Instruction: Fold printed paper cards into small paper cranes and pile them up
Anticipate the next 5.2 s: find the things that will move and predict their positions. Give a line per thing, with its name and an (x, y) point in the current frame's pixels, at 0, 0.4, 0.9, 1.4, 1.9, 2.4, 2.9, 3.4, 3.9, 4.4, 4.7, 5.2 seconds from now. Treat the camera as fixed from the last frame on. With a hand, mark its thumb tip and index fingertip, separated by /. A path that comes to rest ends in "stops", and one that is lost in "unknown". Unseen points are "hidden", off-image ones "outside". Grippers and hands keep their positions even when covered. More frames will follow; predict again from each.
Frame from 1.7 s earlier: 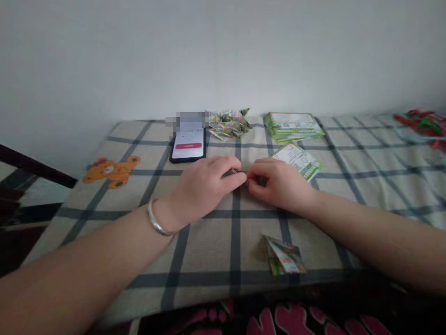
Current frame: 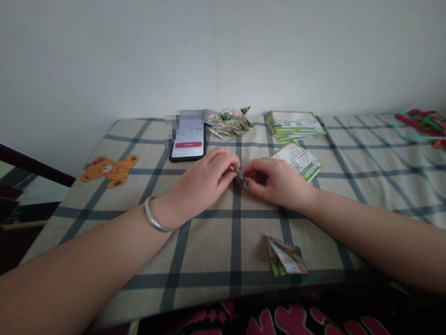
left hand: (232, 172)/(238, 170) (231, 171)/(237, 163) (240, 174)/(241, 165) (243, 174)/(241, 168) (241, 176)/(244, 170) (237, 181)/(244, 179) (236, 188)/(245, 188) (238, 189)/(246, 190) (235, 187)/(243, 185) (235, 188)/(239, 180) (235, 187)/(241, 173) (243, 185)/(236, 185)
right hand: (248, 182)/(243, 180) (248, 181)/(244, 179) (246, 180)/(245, 174) (247, 180)/(244, 173) (250, 180)/(244, 174) (252, 180)/(246, 179) (253, 183)/(246, 180) (256, 183)/(247, 181) (245, 191)/(246, 179) (241, 193)/(247, 179) (242, 194)/(246, 188) (247, 186)/(247, 181)

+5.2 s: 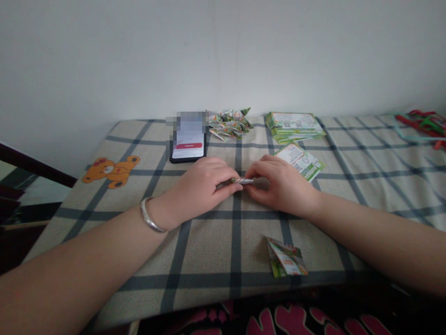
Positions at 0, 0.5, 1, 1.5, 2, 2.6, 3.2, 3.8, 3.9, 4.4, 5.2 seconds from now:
folded printed paper crane piece: (243, 181) (243, 181) (246, 181) (244, 180) (243, 176) (241, 177) (240, 178) (241, 179) (241, 179) (242, 181) (239, 172)
left hand: (243, 187)/(236, 187) (243, 182)/(231, 187) (245, 183)/(243, 183) (239, 179)/(232, 186) (239, 179)/(234, 180) (239, 181)/(232, 183) (236, 180)/(229, 186) (237, 179)/(235, 183) (238, 179)/(236, 182) (236, 180)/(238, 183) (227, 178)/(229, 180)

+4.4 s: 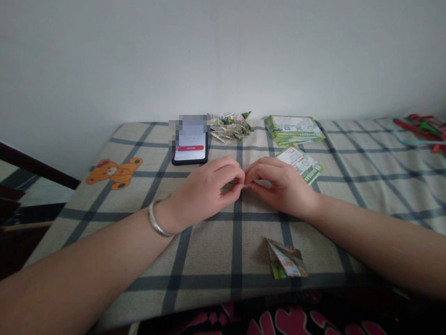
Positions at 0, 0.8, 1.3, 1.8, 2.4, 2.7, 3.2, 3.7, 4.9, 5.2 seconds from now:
folded printed paper crane piece: (243, 184) (241, 176) (239, 178) (239, 176) (241, 174) (243, 175) (244, 174) (245, 171) (249, 183) (249, 182)
left hand: (238, 183)/(240, 186) (229, 181)/(231, 183) (229, 181)/(234, 183) (228, 179)/(234, 179) (225, 178)/(237, 182) (223, 175)/(231, 182) (232, 179)/(233, 181) (231, 175)/(232, 175) (242, 187)/(244, 189) (242, 185)/(242, 186)
right hand: (248, 185)/(247, 188) (254, 185)/(253, 188) (245, 190)/(240, 184) (252, 184)/(245, 185) (254, 178)/(255, 176) (257, 173)/(258, 171) (255, 169)/(256, 168) (261, 169)/(257, 172) (254, 182)/(251, 184) (253, 183)/(251, 185)

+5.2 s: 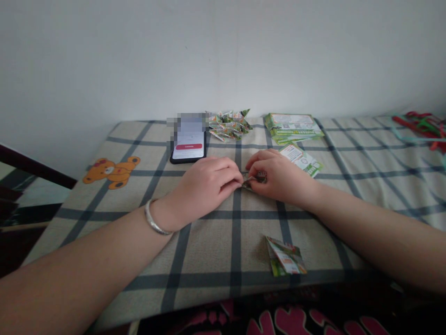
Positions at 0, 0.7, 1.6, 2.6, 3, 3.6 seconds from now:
folded printed paper crane piece: (247, 180) (244, 179) (243, 186) stops
left hand: (240, 183)/(240, 184) (230, 180)/(232, 181) (237, 185)/(224, 187) (235, 182)/(224, 181) (239, 193)/(240, 190) (237, 193)/(236, 191)
right hand: (251, 180)/(249, 182) (248, 187)/(257, 178) (246, 182)/(257, 185) (244, 182)/(255, 181) (245, 181)/(254, 179) (248, 193)/(245, 191)

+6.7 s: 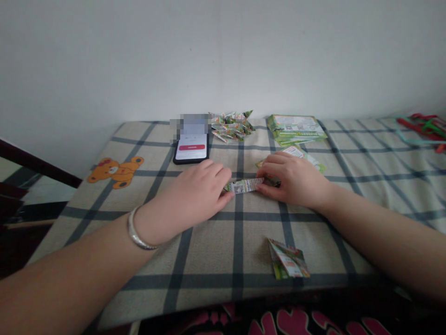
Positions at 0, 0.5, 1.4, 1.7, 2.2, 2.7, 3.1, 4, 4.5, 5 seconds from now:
folded printed paper crane piece: (245, 185) (247, 181) (244, 185) (244, 178) (268, 168) (255, 118) (254, 125) (258, 122) stops
green and white printed card: (294, 153) (294, 153) (294, 153) (294, 153) (294, 153) (294, 153) (294, 153) (294, 153) (291, 162) (292, 159)
left hand: (230, 192)/(224, 185) (233, 187)/(234, 179) (235, 184)/(234, 181) (235, 182)/(234, 181) (232, 180)/(237, 170) (234, 184)/(239, 182) (237, 189)/(242, 188) stops
right hand: (257, 187)/(260, 180) (257, 187)/(257, 181) (253, 195)/(251, 192) (255, 186)/(248, 184) (267, 163)/(260, 163) (269, 124)/(262, 125) (263, 128)/(255, 127) (292, 190)/(267, 172) (291, 180)/(269, 170) (290, 184)/(271, 170)

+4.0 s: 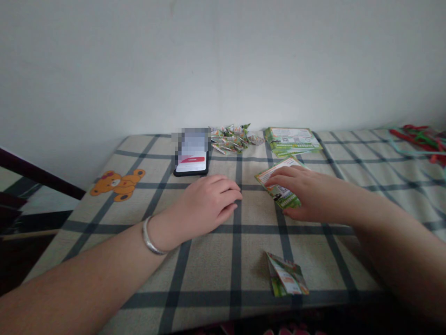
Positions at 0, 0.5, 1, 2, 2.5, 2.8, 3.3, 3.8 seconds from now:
green and white printed card: (284, 183) (284, 180) (285, 178) (259, 186) (260, 186) (259, 187) (258, 199) (259, 206)
left hand: (236, 204)/(241, 201) (236, 203)/(242, 199) (237, 203)/(243, 199) (241, 213)/(241, 201) (242, 209)/(240, 210) (243, 211)/(241, 211) (238, 200)/(240, 188) (234, 194)/(241, 186)
right hand: (289, 204)/(264, 186) (288, 194)/(266, 184) (287, 198)/(268, 184) (266, 209)/(259, 213) (269, 213)/(262, 214) (262, 216)/(260, 216) (266, 218)/(264, 222) (261, 201)/(260, 203)

